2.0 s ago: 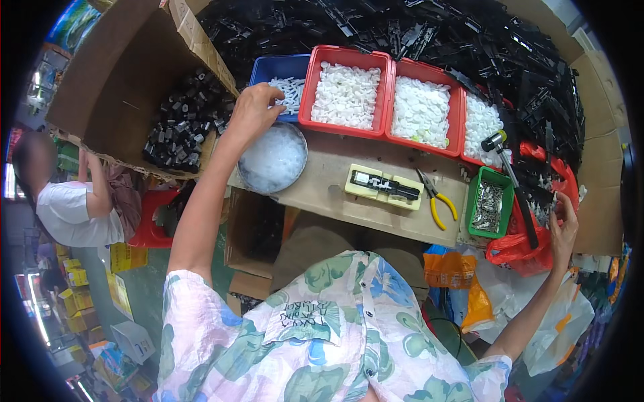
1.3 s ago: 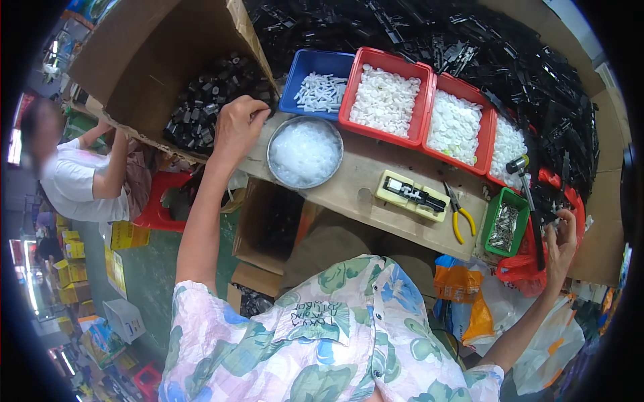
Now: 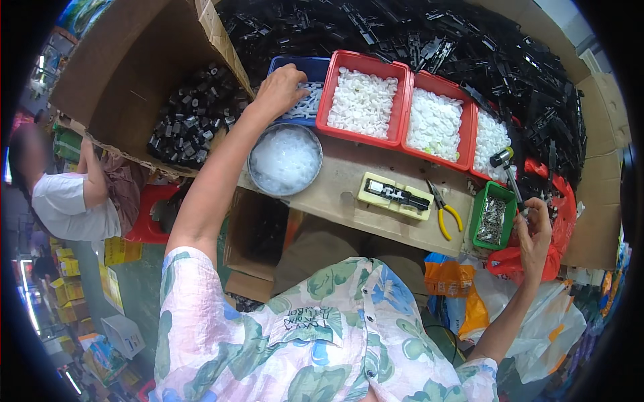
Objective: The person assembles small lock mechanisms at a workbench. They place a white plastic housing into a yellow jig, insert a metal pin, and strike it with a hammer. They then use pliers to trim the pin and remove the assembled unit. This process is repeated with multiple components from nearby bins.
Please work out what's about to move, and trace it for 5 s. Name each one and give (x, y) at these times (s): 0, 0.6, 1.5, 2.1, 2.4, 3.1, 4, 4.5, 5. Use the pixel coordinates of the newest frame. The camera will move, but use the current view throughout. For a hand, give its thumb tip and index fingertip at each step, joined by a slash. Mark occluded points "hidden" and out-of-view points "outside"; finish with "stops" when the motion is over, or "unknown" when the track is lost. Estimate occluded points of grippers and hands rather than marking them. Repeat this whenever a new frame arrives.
white cross-shaped plastic pin: hidden (292, 72) (323, 150) (385, 185) (388, 190) (398, 195) (400, 197) hidden hidden
grey plastic rod: (525, 212) (523, 219) (450, 201) (408, 198) (409, 200) (418, 204) (413, 201) (419, 201) (424, 203)
left hand: (304, 91)/(301, 84) (296, 76)/(292, 77) (310, 150)/(313, 145) (377, 191)/(378, 180) (379, 197)/(381, 186) (384, 198)/(391, 178) (396, 199)/(401, 192) (397, 199)/(400, 192) (409, 202)/(414, 195)
right hand: (521, 215)/(526, 206) (519, 221)/(524, 211) (451, 199)/(454, 190) (426, 201)/(424, 199) (426, 204)/(424, 200) (432, 203)/(433, 206) (420, 203)/(424, 203) (509, 196)/(511, 186) (547, 217)/(550, 200)

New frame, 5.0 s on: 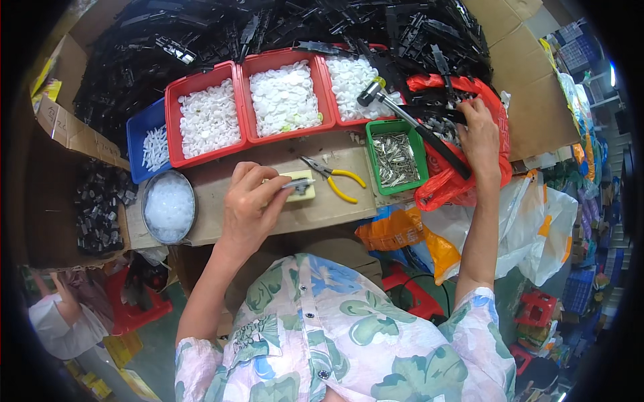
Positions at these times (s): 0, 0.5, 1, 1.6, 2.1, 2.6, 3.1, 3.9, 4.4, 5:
small hammer with black handle and yellow tip: (419, 128) (419, 128) (419, 128) (419, 128) (419, 128) (419, 128) (416, 127) (344, 185) (327, 197) (314, 187)
flat black plastic cover: (443, 114) (425, 105) (347, 130) (278, 184) (267, 189) (269, 188) (284, 185) stops
left hand: (285, 190)/(285, 181) (282, 195)/(282, 184) (293, 178)/(293, 150) (248, 191)/(246, 171) (223, 195)/(219, 179) (234, 201)/(229, 184) (280, 203)/(277, 182) (281, 197)/(277, 181) (283, 197)/(279, 181) (292, 214)/(286, 189)
right hand: (466, 125)/(462, 107) (424, 115)/(422, 97) (358, 140)/(359, 123) (300, 195)/(296, 171) (282, 199)/(279, 179) (283, 198)/(281, 178) (407, 117)/(411, 107) (342, 191)/(333, 163) (336, 201)/(321, 175) (309, 190)/(301, 154)

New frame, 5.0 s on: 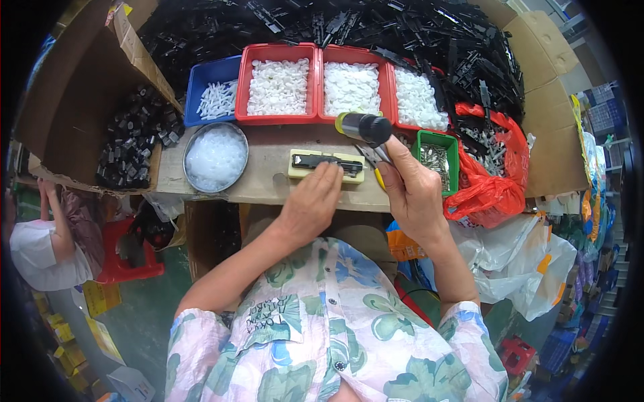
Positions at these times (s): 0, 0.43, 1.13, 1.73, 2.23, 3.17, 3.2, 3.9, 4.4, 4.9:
small hammer with black handle and yellow tip: (389, 162) (348, 173) (385, 180) (443, 131) (438, 136) stops
yellow-handled pliers: (377, 169) (377, 169) (377, 169) (377, 169) (385, 172) (374, 180) (373, 180) (376, 201) (377, 156) (377, 156)
first black plastic housing: (327, 166) (327, 166) (327, 166) (327, 166) (327, 170) (329, 178) (328, 178) (310, 223) hidden hidden
flat black plastic cover: (327, 162) (327, 162) (327, 162) (327, 162) (326, 167) (330, 175) (330, 175) (311, 221) hidden hidden
left hand: (336, 194)/(339, 169) (333, 197)/(340, 179) (318, 185)/(323, 171) (325, 175)/(335, 155) (331, 179)/(331, 152) (338, 180)/(337, 174) (338, 180)/(337, 173) (326, 206)/(333, 225) (220, 237)/(214, 230) (177, 144)/(173, 131)
right hand: (375, 168)/(379, 134) (349, 176)/(344, 152) (376, 184)/(379, 164) (432, 117)/(436, 111) (385, 187)/(389, 179) (383, 200)/(373, 188) (382, 200)/(372, 189) (380, 216)/(380, 206) (413, 165)/(418, 151) (480, 135)/(481, 143)

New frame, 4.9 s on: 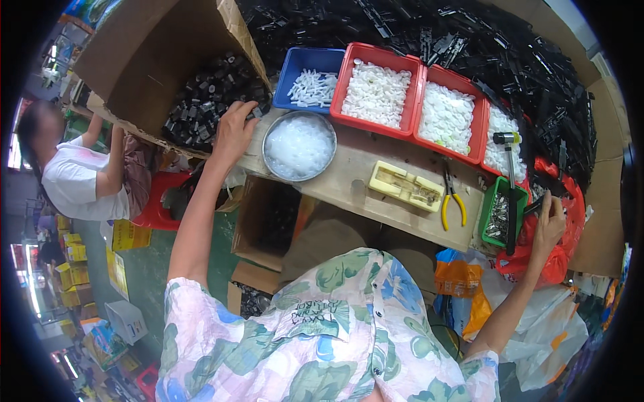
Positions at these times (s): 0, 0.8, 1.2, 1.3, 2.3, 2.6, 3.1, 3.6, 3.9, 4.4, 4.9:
second black plastic housing: (536, 204) (406, 184) (404, 184) (404, 184) (400, 186) (408, 188) stops
small grey metal block: (257, 113) (237, 112) (334, 153) (365, 163) (388, 176) stops
first small white plastic gear: hidden hidden hidden hidden hidden hidden hidden (402, 112) (416, 160) (422, 183) (419, 194)
first thin metal pin: hidden hidden hidden hidden hidden hidden hidden (492, 203) (438, 178) (422, 182) (416, 196)
left hand: (257, 120)/(256, 106) (235, 112)/(232, 106) (323, 151)/(327, 140) (353, 161)/(356, 152) (381, 176)/(378, 169) (379, 173)/(377, 164) (382, 109)/(382, 104) (396, 114)/(391, 111) (407, 153)/(407, 155) (409, 181)/(412, 178) (411, 203)/(416, 187)
right hand: (549, 194)/(547, 201) (423, 200)/(424, 192) (418, 201)/(416, 192) (416, 201)/(415, 191) (392, 190)/(396, 176) (488, 209)/(491, 203) (497, 217)/(498, 216) (492, 209)/(495, 201) (442, 183)/(443, 174) (424, 184)/(426, 179) (421, 202)/(423, 197)

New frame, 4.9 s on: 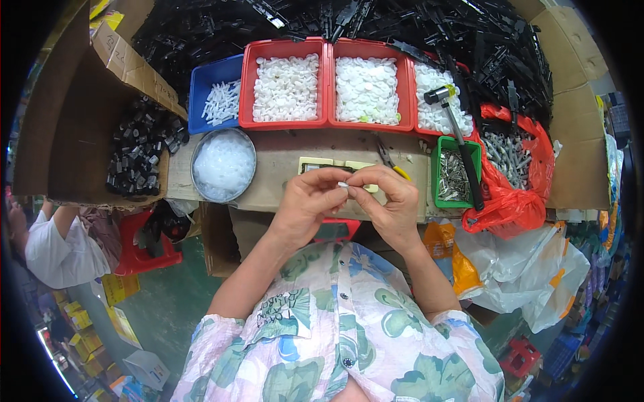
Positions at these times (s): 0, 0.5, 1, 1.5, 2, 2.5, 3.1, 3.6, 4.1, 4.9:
first small white plastic gear: (343, 185) (331, 175) (327, 172) stops
second small white plastic gear: hidden hidden hidden hidden hidden hidden (394, 147) (398, 156) (375, 168) (333, 171)
first thin metal pin: (346, 185) (334, 174) hidden hidden hidden hidden hidden hidden hidden hidden
second thin metal pin: hidden hidden hidden hidden hidden (442, 183) (394, 155) (396, 158) (375, 171) (335, 172)
left hand: (342, 193)/(345, 174) (328, 189)/(320, 162) (324, 194)/(326, 176) (327, 187)/(326, 174) (360, 114)/(363, 106) (390, 120)/(391, 113) (389, 147)/(390, 143) (382, 157)/(388, 149) (362, 170)/(365, 160) (327, 197)/(336, 182)
right hand: (352, 190)/(353, 184) (342, 176)/(341, 170) (338, 171)/(339, 166) (431, 173)/(434, 167) (448, 187)/(448, 182) (446, 187)/(448, 182) (400, 159)/(403, 151) (394, 165)/(399, 151) (378, 173)/(379, 165) (341, 178)/(343, 174)

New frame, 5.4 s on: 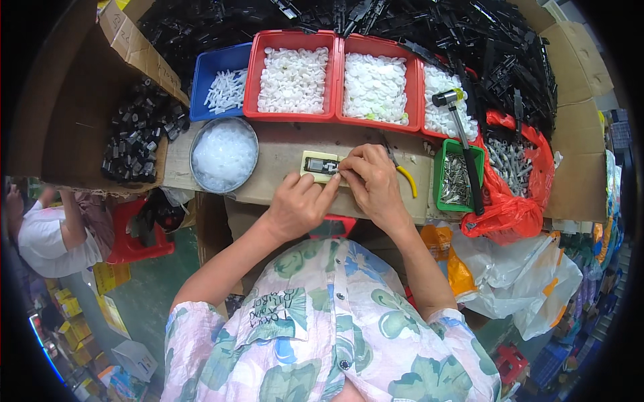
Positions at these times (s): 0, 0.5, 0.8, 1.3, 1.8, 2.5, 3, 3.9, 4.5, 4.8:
third small white plastic gear: hidden hidden hidden hidden hidden hidden hidden hidden (437, 147) (406, 162)
third thin metal pin: hidden hidden hidden hidden hidden hidden hidden hidden (444, 169) (409, 166)
left hand: (330, 192)/(335, 176) (328, 195)/(336, 175) (329, 195)/(336, 175) (329, 197)/(335, 176) (329, 197)/(336, 177) (330, 198)/(337, 178) (313, 183)/(316, 162) (439, 135)/(439, 129) (430, 148)/(428, 144) (401, 167)/(398, 162)
right hand: (346, 173)/(346, 167) (345, 177)/(345, 171) (346, 174)/(347, 169) (345, 175)/(343, 165) (345, 176)/(346, 168) (345, 176)/(342, 164) (343, 180)/(337, 164) (445, 180)/(446, 176) (445, 175)/(446, 170) (414, 173)/(416, 170)

